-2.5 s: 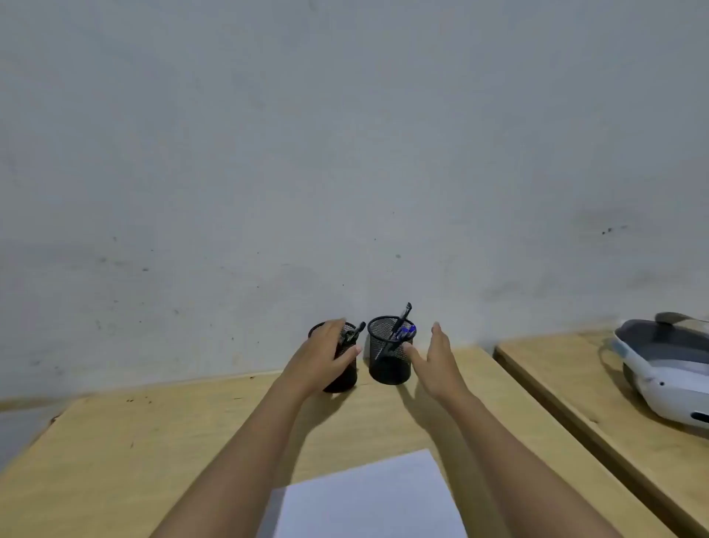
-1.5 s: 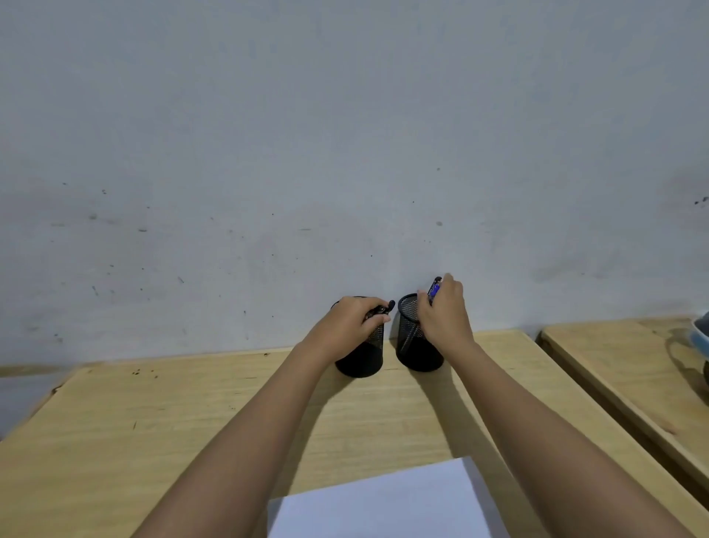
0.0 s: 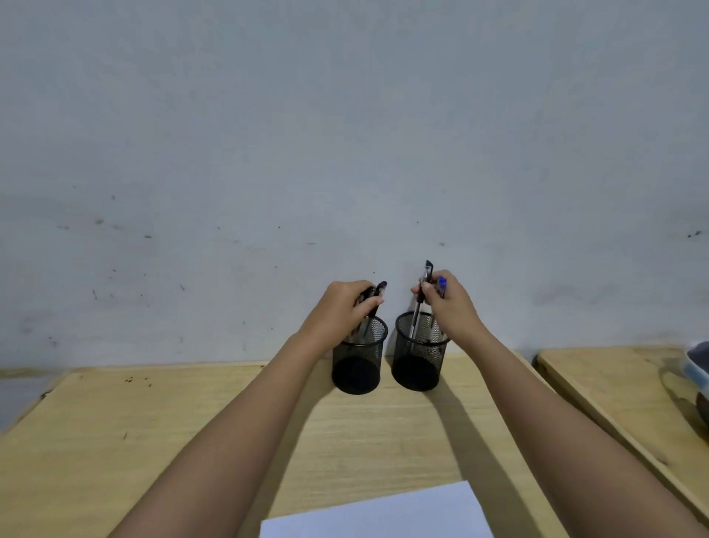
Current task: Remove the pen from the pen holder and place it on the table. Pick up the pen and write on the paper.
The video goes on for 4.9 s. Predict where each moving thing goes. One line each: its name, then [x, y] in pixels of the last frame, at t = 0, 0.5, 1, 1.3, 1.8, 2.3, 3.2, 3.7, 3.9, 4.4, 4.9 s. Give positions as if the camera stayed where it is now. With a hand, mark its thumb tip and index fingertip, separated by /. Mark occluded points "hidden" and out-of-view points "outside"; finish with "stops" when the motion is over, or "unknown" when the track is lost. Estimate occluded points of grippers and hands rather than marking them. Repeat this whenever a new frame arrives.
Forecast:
black gel pen: [371, 312] [360, 344] [354, 401] [352, 409] [348, 425] [317, 444] [295, 397] [330, 389] [383, 367] [383, 398] [376, 426]
black gel pen with white label: hidden [342, 347] [254, 424] [204, 458] stops
black gel pen: hidden [348, 343] [323, 389] [311, 410] [310, 413] stops
bunch of blue and black pens: [425, 302] [454, 335] [424, 409] [438, 420] [436, 420] [452, 421] stops
clear pen cap with black clip: hidden hidden hidden hidden hidden hidden [260, 449] [279, 432] [238, 451] [170, 499] [233, 518]
left hand: [380, 295]/[370, 302] [378, 312]/[365, 320] [372, 407]/[365, 407] [366, 414]/[364, 404] [365, 432]/[359, 406] [215, 441]/[202, 414] [243, 471]/[244, 432] [269, 442]/[279, 456] [235, 463]/[242, 483] [173, 508]/[180, 493] [231, 529]/[234, 512]
right hand: [425, 282]/[420, 284] [442, 294]/[436, 294] [407, 412]/[405, 407] [392, 417]/[395, 399] [398, 420]/[406, 390] [330, 430]/[323, 412] [295, 390]/[302, 394] [332, 375]/[336, 385] [372, 363]/[378, 365] [379, 391]/[384, 397] [340, 424]/[362, 424]

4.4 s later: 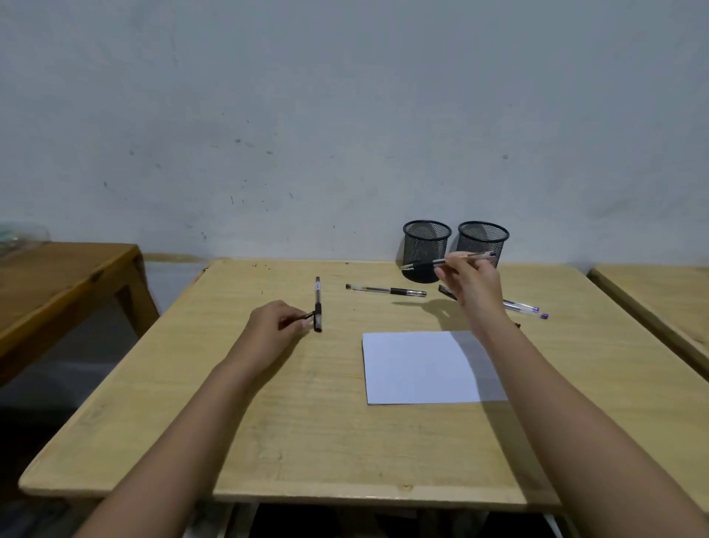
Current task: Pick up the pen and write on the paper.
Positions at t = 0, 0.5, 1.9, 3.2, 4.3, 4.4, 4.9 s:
black gel pen: [449, 260] [443, 275] [429, 296] [434, 299] [413, 302] stops
clear pen cap with black clip: [305, 316] [345, 329] hidden [335, 326] stops
left hand: [309, 319]/[309, 315] [345, 332]/[344, 327] [379, 342]/[377, 323] [390, 359]/[384, 324] [387, 362]/[376, 326] stops
right hand: [446, 256]/[450, 257] [416, 276]/[433, 272] [390, 304]/[399, 299] [394, 305]/[408, 301] [380, 321]/[397, 315] stops

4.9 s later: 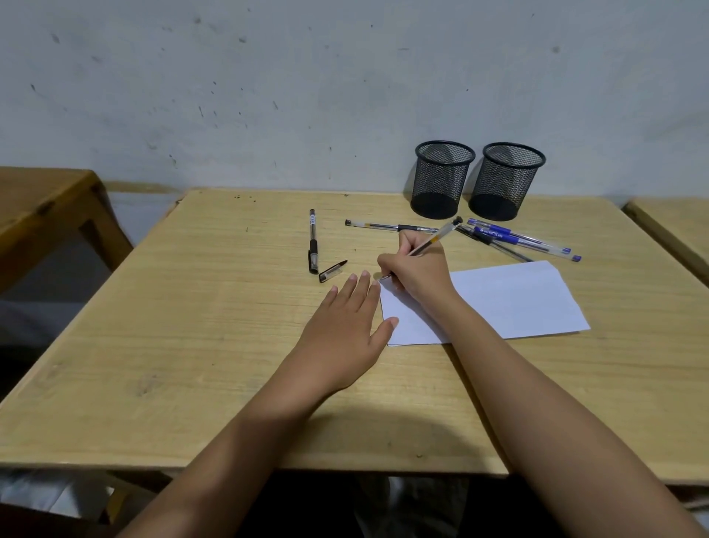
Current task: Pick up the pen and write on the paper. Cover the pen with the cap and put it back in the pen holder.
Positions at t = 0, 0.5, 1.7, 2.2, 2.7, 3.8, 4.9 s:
black gel pen: [423, 246] [425, 244] [449, 223] [473, 207] [485, 213] [505, 197] [490, 114]
clear pen cap with black clip: [331, 271] [331, 271] [331, 271] [338, 266] [383, 232] [436, 197] [524, 76]
left hand: [392, 314]/[378, 274] [391, 314]/[377, 274] [395, 317]/[385, 273] [337, 261]/[333, 263] [391, 246]/[391, 237] [425, 206]/[428, 191] [455, 170]/[434, 141]
right hand: [383, 266]/[400, 261] [385, 266]/[393, 262] [403, 232]/[404, 220] [430, 218]/[429, 202] [436, 223]/[435, 209] [450, 207]/[466, 193] [475, 117]/[477, 116]

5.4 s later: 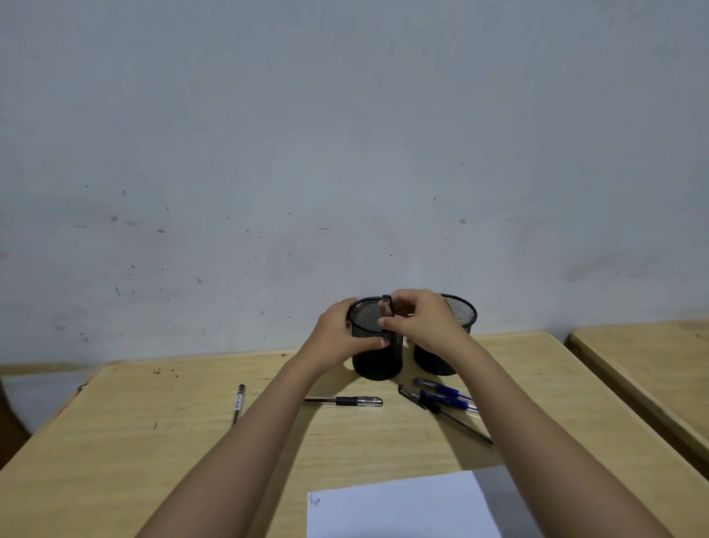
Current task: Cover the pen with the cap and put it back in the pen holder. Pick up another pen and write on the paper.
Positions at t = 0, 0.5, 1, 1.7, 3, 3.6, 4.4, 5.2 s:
black gel pen: [388, 314] [376, 321] [363, 328] stops
black gel pen with white label: [237, 409] [237, 409] [238, 434] [276, 372] [422, 393] [399, 421] [376, 442] [371, 445]
clear pen cap with black clip: [230, 474] [230, 474] [229, 475] [244, 433] [285, 455] [292, 482] [277, 504] [277, 504]
left hand: [387, 345]/[364, 305] [319, 353]/[296, 317] [194, 491]/[177, 445] [227, 449]/[225, 428] [285, 462]/[285, 447] [289, 471]/[290, 447] outside/[312, 487] outside/[313, 490]
right hand: [379, 320]/[381, 316] [341, 321]/[337, 306] [216, 447]/[235, 441] [260, 392]/[254, 385] [393, 406]/[404, 410] [343, 445]/[353, 444] [329, 478]/[337, 474] [326, 476]/[339, 478]

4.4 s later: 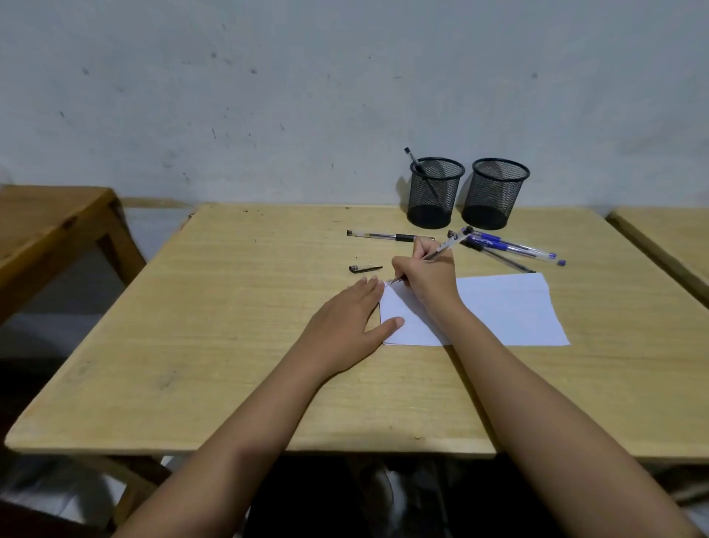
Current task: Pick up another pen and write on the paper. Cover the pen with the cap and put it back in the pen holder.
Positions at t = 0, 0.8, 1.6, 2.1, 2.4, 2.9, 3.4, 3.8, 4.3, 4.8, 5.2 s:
black gel pen with white label: [431, 255] [425, 259] [427, 258] [429, 258] [433, 258] [451, 234] [465, 218] [464, 220] [483, 199] [439, 182] [502, 131]
clear pen cap with black clip: [363, 268] [363, 268] [363, 268] [363, 268] [363, 268] [363, 268] [379, 252] [407, 234] [427, 208] [413, 152] [537, 102]
left hand: [400, 315]/[384, 272] [401, 317]/[384, 275] [401, 317]/[384, 276] [402, 318]/[386, 275] [402, 318]/[386, 276] [384, 274]/[370, 252] [373, 257]/[377, 252] [398, 242]/[399, 232] [412, 219]/[419, 212] [411, 148]/[409, 129] [421, 165]/[416, 158]
right hand: [396, 269]/[405, 262] [393, 270]/[404, 267] [394, 270]/[408, 268] [397, 271]/[409, 267] [398, 269]/[411, 268] [413, 238]/[414, 228] [428, 230]/[427, 221] [428, 231]/[428, 222] [439, 216]/[442, 202] [442, 220]/[449, 199] [466, 152]/[479, 142]

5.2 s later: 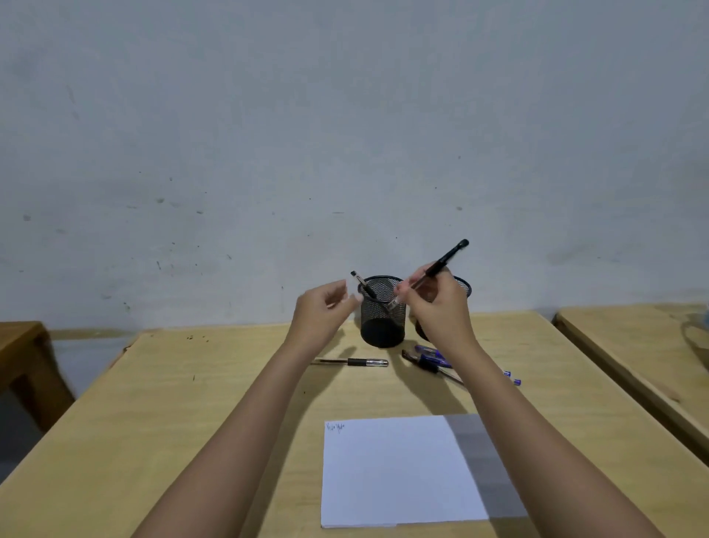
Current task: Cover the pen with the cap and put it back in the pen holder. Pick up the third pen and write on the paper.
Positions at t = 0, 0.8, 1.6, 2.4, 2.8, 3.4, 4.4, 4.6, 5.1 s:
black gel pen with white label: [429, 274] [388, 294] [385, 301] stops
black gel pen: [346, 362] [346, 362] [340, 360] [341, 331] [376, 328] [364, 326] [405, 344] [400, 357] [388, 377]
clear pen cap with black clip: [377, 363] [377, 363] hidden [328, 370] [334, 353] [319, 355] [314, 388] [310, 388] [302, 400]
left hand: [362, 297]/[356, 291] [387, 315]/[378, 294] [302, 380]/[276, 387] [327, 369]/[318, 357] [335, 358]/[343, 357] [319, 358]/[329, 358] [315, 389]/[317, 380] [314, 391]/[315, 376] [324, 432]/[327, 415]
right hand: [403, 284]/[412, 279] [378, 289]/[382, 280] [350, 352]/[347, 335] [332, 341]/[338, 332] [363, 334]/[367, 325] [347, 335]/[350, 325] [387, 345]/[380, 340] [376, 363]/[377, 356] [357, 379]/[360, 377]

